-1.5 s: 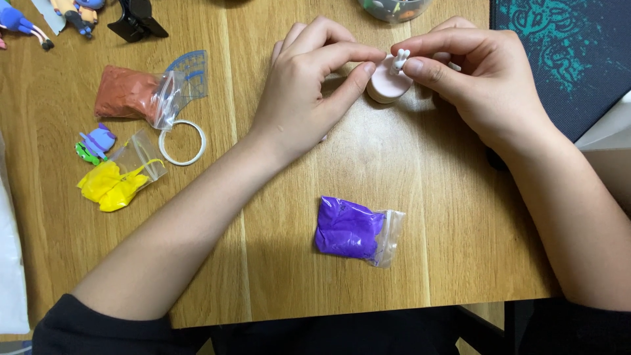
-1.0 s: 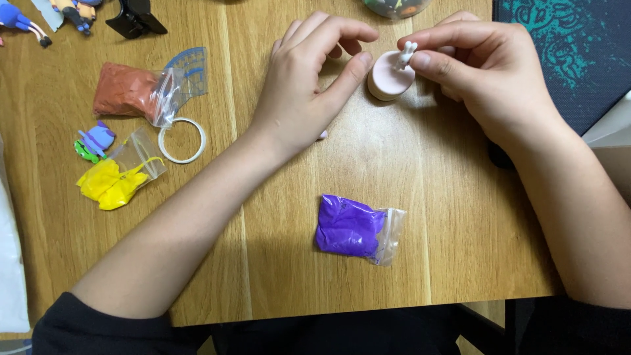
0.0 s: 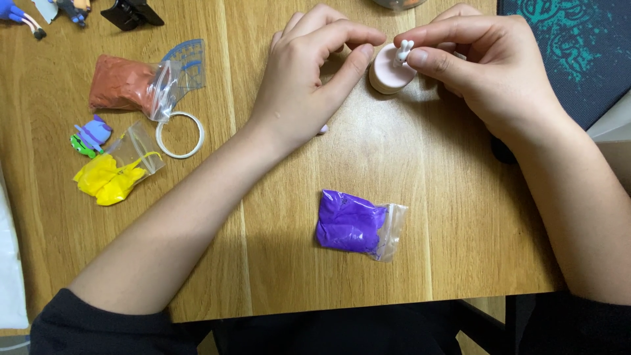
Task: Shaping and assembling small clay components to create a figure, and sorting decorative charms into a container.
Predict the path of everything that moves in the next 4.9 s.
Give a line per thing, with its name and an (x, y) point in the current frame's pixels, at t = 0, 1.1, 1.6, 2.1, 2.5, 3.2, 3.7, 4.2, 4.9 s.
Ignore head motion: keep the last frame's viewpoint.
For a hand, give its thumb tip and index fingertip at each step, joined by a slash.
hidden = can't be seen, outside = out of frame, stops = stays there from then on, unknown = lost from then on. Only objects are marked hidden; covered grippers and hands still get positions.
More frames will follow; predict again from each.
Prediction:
small white clay bunny: (404, 52) (421, 32) (462, 36) hidden hidden (461, 41) stops
pale pink round clay base: (391, 70) (391, 70) (391, 70) (391, 70) (373, 95) stops
small lilac clay piece: (323, 129) (323, 129) (323, 129) (309, 128) (308, 110) (335, 107) (358, 105) (352, 139) (370, 129)
left hand: (371, 46)/(382, 40) (373, 46)/(383, 39) (351, 49)/(374, 23) (315, 140)/(314, 125) (314, 129)/(317, 96) (346, 157)/(348, 144) (335, 121)/(338, 101) (337, 133)/(338, 60) (345, 143)/(350, 83)
right hand: (409, 56)/(403, 38) (432, 35)/(422, 22) (462, 41)/(472, 37) (378, 116)/(405, 31) (360, 124)/(380, 65) (352, 166)/(352, 140) (398, 104)/(390, 102) (364, 147)/(354, 103) (409, 96)/(403, 110)

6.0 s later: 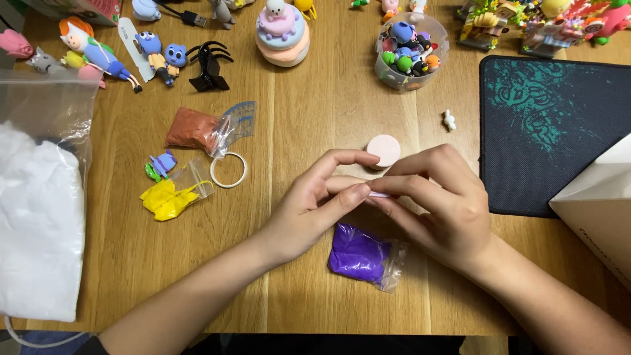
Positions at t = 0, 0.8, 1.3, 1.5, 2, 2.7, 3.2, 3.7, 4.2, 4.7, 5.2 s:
small lilac clay piece: (378, 194) (375, 208) hidden hidden hidden (296, 175) (311, 171) (324, 167) (330, 152) (335, 154) (338, 173)
bag of purple clay: (363, 256) (363, 256) (363, 256) (363, 256) (363, 256) (363, 256) (363, 256) (363, 256) (355, 260) (517, 105) (529, 111)
left hand: (365, 192)/(376, 163) (369, 210)/(374, 165) (309, 137)/(324, 115) (302, 133)/(320, 120) (311, 145)/(312, 106) (282, 141)/(299, 202) (328, 149)/(345, 141) (329, 144)/(342, 138) (335, 156)/(337, 132) (347, 170)/(348, 140) (361, 188)/(359, 160)
right hand: (372, 196)/(373, 184) (370, 210)/(390, 204) (384, 185)/(408, 120) (377, 181)/(387, 141) (386, 172)/(399, 136) (371, 184)/(381, 139) (371, 181)/(380, 137) (372, 177)/(378, 139) (345, 299)/(335, 230) (479, 128)/(529, 88) (456, 129)/(470, 102)

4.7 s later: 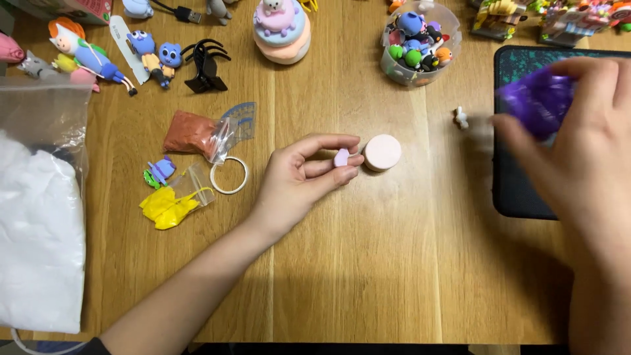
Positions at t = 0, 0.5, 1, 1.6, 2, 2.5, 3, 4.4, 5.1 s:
small lilac clay piece: (341, 158) (345, 179) (364, 210) hidden hidden hidden (317, 127) stops
bag of purple clay: (538, 102) (547, 113) (554, 122) stops
bag of yellow clay: (174, 203) (174, 203) (174, 203) (174, 203) (174, 203) (174, 203) (174, 203) (203, 199) (266, 240)
left hand: (354, 175)/(354, 143) (369, 195)/(367, 165) (375, 209)/(373, 163) (378, 214)/(380, 204) (334, 148)/(342, 126) (316, 132)/(321, 116) (321, 151)/(320, 107) (218, 213)/(182, 160) (284, 260)/(252, 231)
right hand: (495, 127)/(552, 83) (471, 130)/(487, 100) (370, 222)/(370, 198) (383, 213)/(383, 200) (410, 193)/(405, 181) unknown

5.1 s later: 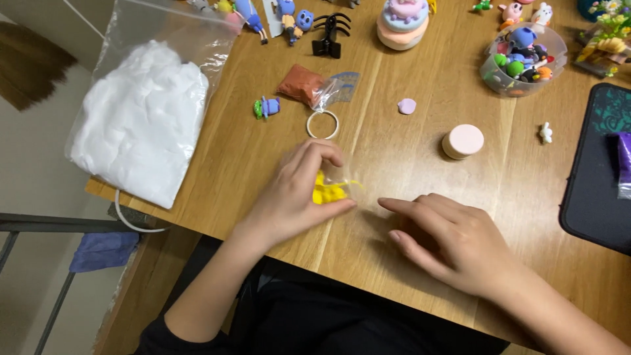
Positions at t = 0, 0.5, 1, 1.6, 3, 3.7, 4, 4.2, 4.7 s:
bag of yellow clay: (333, 188) (359, 200) (357, 201) (362, 191) (340, 181) stops
large bag of white clay: (146, 108) (146, 108) (146, 108) (146, 108) (169, 121) (171, 123) (148, 123) (151, 124) (150, 129)
left hand: (350, 204)/(335, 167) (384, 225)/(371, 182) (379, 227)/(370, 180) (373, 214)/(375, 170) (165, 78)/(159, 67) (151, 54)/(161, 50) (153, 39)/(166, 45) (129, 19)/(159, 48) (140, 26)/(156, 39)
right hand: (397, 234)/(384, 204) (398, 231)/(386, 201) (402, 233)/(386, 197) (408, 212)/(401, 195) (193, 9)/(211, 12) (181, 2)/outside (177, 10)/(178, 6) (163, 29)/(161, 28) (142, 30)/(140, 31)

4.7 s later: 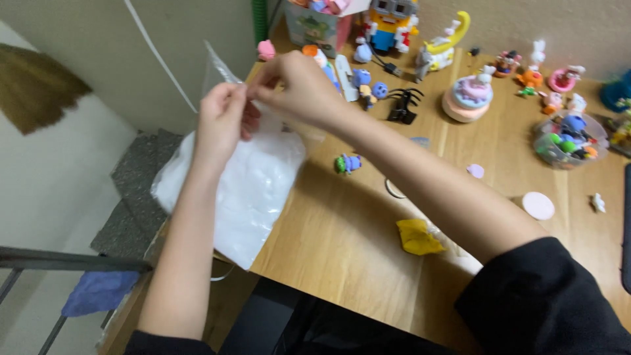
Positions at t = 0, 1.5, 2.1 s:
large bag of white clay: (237, 177) (247, 164) (247, 167)
left hand: (242, 86)/(250, 96) (226, 105)/(225, 118) (228, 105)/(225, 120)
right hand: (255, 92)/(250, 92) (278, 74)/(261, 90) (264, 101)/(260, 98)

